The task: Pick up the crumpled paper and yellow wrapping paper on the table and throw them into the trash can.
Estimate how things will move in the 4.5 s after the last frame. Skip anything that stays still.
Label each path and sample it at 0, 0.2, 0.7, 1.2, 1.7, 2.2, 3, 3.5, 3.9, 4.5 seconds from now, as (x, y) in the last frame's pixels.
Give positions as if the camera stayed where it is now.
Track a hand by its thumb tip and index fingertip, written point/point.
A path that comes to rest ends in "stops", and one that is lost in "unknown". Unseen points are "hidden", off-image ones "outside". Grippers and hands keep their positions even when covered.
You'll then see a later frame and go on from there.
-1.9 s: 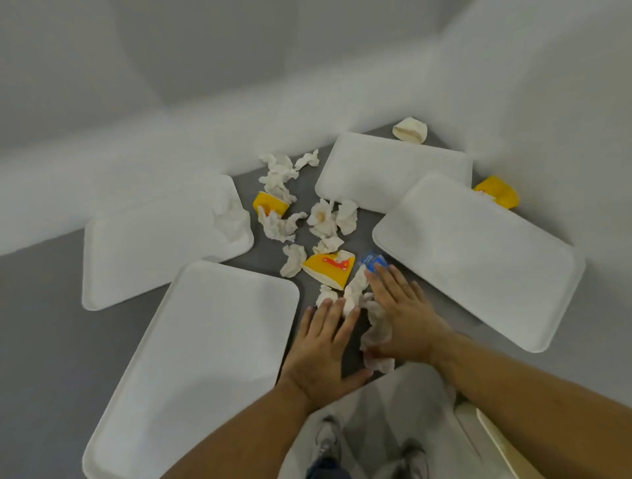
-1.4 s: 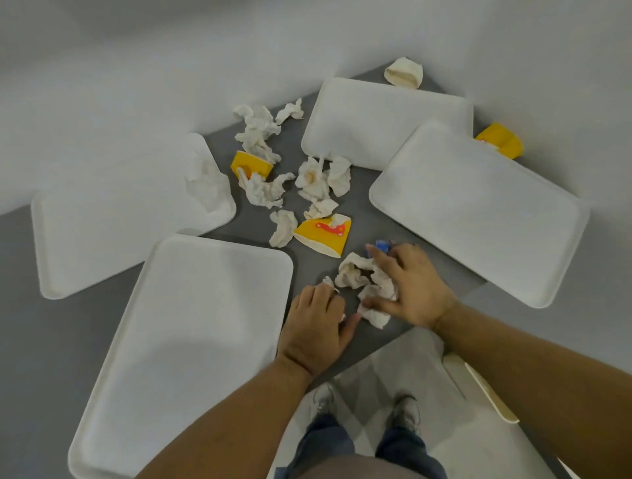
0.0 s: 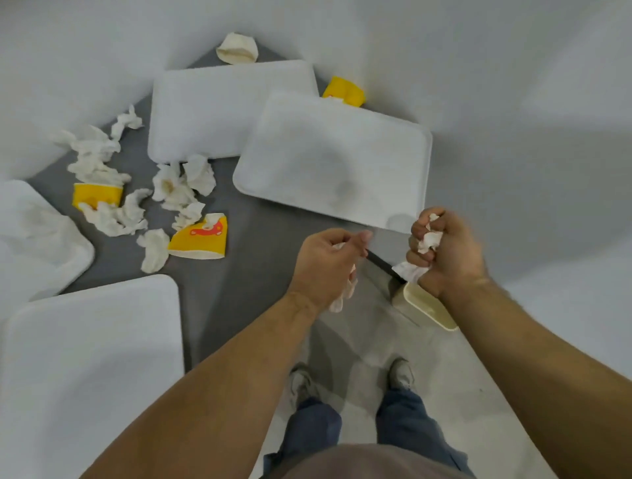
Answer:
small crumpled white tissue: (343, 294) (408, 304) (437, 300) (430, 298) (427, 300) hidden hidden hidden hidden hidden
crumpled white tissues with blue scrap: (425, 249) (484, 266) (486, 290) (450, 300) (439, 307) hidden hidden hidden hidden hidden
bunch of crumpled white tissues: (118, 217) (118, 217) (118, 217) (118, 217) (118, 217) (118, 217) (118, 217) (118, 217) (139, 225) (118, 232)
left hand: (367, 231)/(359, 260) (434, 248)/(420, 275) (437, 271)/(435, 278) (420, 276)/(419, 280) (423, 286)/(422, 290) (435, 266)/(433, 274) (267, 283)/(275, 284) (146, 261)/(114, 228) (148, 245)/(125, 204) (118, 241)/(105, 239)
right hand: (425, 231)/(427, 227) (490, 233)/(494, 252) (482, 291)/(490, 282) (455, 308)/(451, 298) (447, 304)/(444, 300) (473, 267)/(468, 266) (404, 191)/(401, 196) (229, 194)/(221, 187) (181, 209)/(164, 178) (181, 214)/(158, 203)

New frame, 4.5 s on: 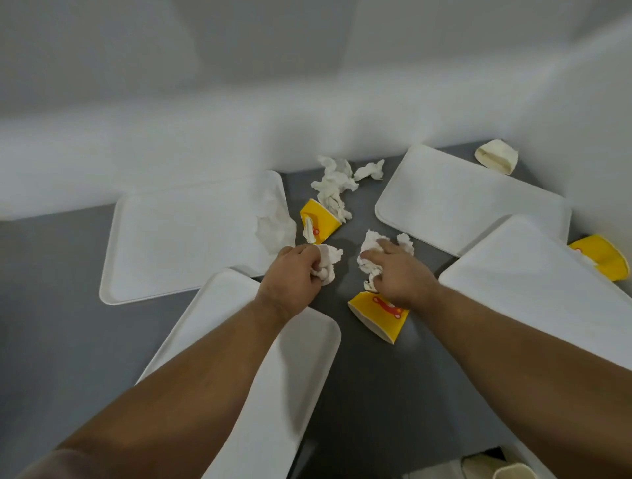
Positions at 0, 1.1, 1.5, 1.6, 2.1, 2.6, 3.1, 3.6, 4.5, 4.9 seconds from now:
bunch of crumpled white tissues: (326, 263) (550, 344) outside outside outside outside outside outside hidden hidden
bunch of stained crumpled tissues: (378, 253) outside outside outside outside outside outside outside hidden hidden
left hand: (322, 271)/(317, 265) (541, 342)/(576, 353) outside outside outside outside outside outside (320, 277)/(324, 267) (323, 243)/(307, 218)
right hand: (376, 276)/(361, 253) outside outside outside outside outside outside outside (399, 326)/(397, 324) (367, 301)/(372, 281)

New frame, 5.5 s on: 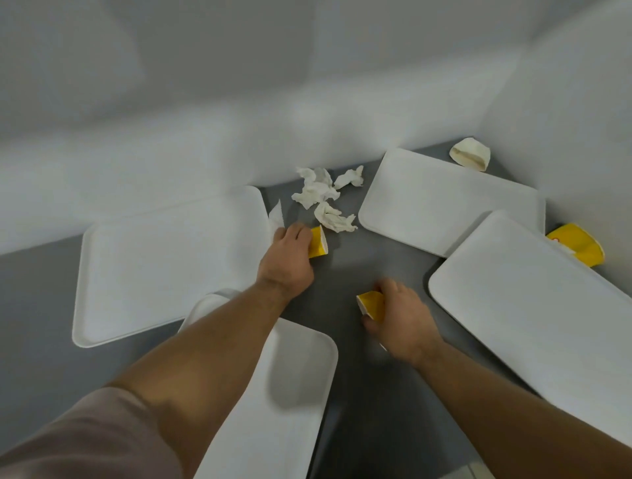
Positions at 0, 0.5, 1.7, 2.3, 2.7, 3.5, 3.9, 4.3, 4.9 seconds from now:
yellow paper wrapper with red logo: (372, 308) (426, 314) outside outside outside stops
yellow paper wrapper with white tissue: (315, 242) (353, 252) outside (522, 460) outside stops
left hand: (311, 260)/(311, 236) (349, 266)/(351, 270) outside outside outside outside outside (398, 296)/(385, 272) (346, 214)/(324, 177)
right hand: (361, 319)/(372, 288) (420, 281)/(430, 297) outside outside outside outside outside (545, 299)/(550, 299) (392, 202)/(394, 192)

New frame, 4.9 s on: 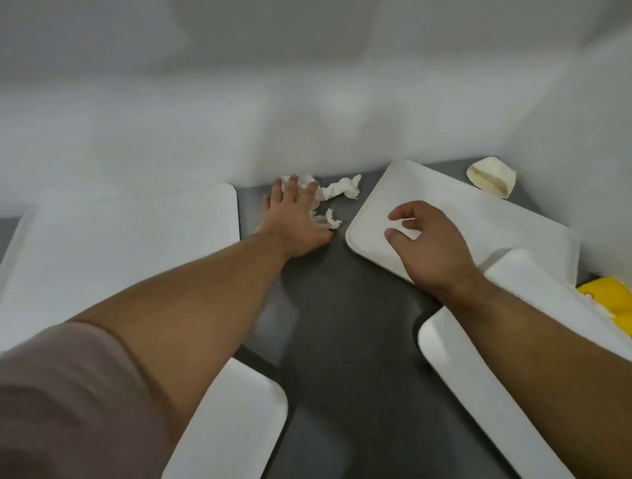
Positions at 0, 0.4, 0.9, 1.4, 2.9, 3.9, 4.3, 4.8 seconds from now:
clump of crumpled white tissues: (312, 202) (313, 232) (302, 221) (452, 284) outside outside stops
small twisted white tissue: (342, 188) (331, 212) (364, 208) (585, 344) outside hidden hidden hidden
left hand: (332, 232)/(312, 184) (308, 229)/(307, 215) (302, 219)/(299, 230) (488, 300)/(463, 319) outside outside outside outside
right hand: (386, 226)/(389, 213) (331, 211)/(321, 193) (375, 209)/(357, 209) (608, 374)/(603, 358) outside outside outside outside

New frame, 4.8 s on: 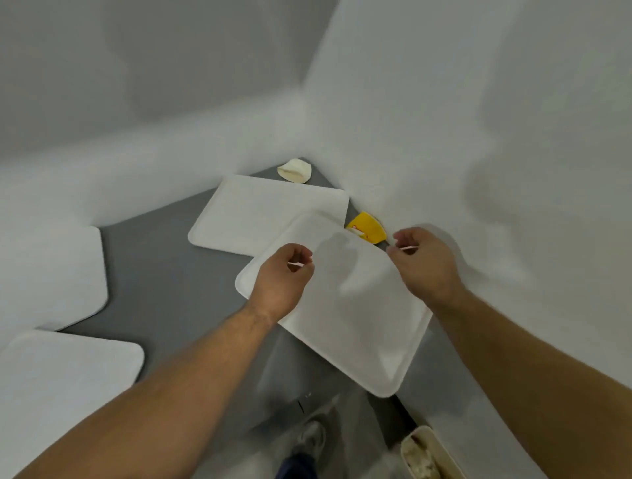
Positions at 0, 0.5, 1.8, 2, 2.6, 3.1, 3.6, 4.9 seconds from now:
yellow paper wrapper with red logo: (366, 228) (355, 222) (354, 200) (367, 204) (452, 272) outside outside outside
crushed white paper cup: (295, 171) (295, 171) (295, 171) (302, 166) (377, 221) outside outside outside
left hand: (310, 263)/(312, 257) (284, 225)/(287, 219) (294, 171)/(288, 158) (291, 167)/(293, 159) (360, 225)/(367, 203) (499, 464)/(503, 453) outside/(424, 472) (473, 432)/(476, 436)
right hand: (391, 249)/(394, 240) (359, 221)/(368, 217) (356, 195)/(360, 192) (369, 197)/(376, 197) (468, 265)/(476, 265) outside outside (631, 453)/(625, 448)

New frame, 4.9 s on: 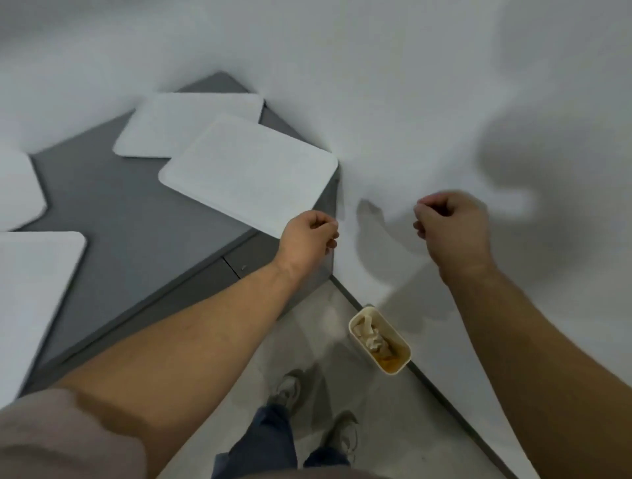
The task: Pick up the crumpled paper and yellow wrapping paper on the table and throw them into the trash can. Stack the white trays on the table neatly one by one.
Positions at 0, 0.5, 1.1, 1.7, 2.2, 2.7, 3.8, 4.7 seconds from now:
white rectangular tray: (30, 301) (30, 301) (30, 301) (104, 322) (125, 309) (143, 256) (117, 263) (81, 257)
white rectangular tray: (18, 190) (18, 190) (18, 190) (18, 190) (18, 190) (18, 190) (18, 190) (12, 232)
left hand: (331, 227)/(335, 231) (140, 195)/(146, 193) outside outside outside outside outside outside
right hand: (421, 206)/(419, 205) (262, 134)/(261, 134) (46, 222)/(61, 207) (9, 275)/(22, 236) (54, 249)/(81, 240) (109, 233)/(138, 207) (121, 239)/(147, 213) outside/(40, 171)

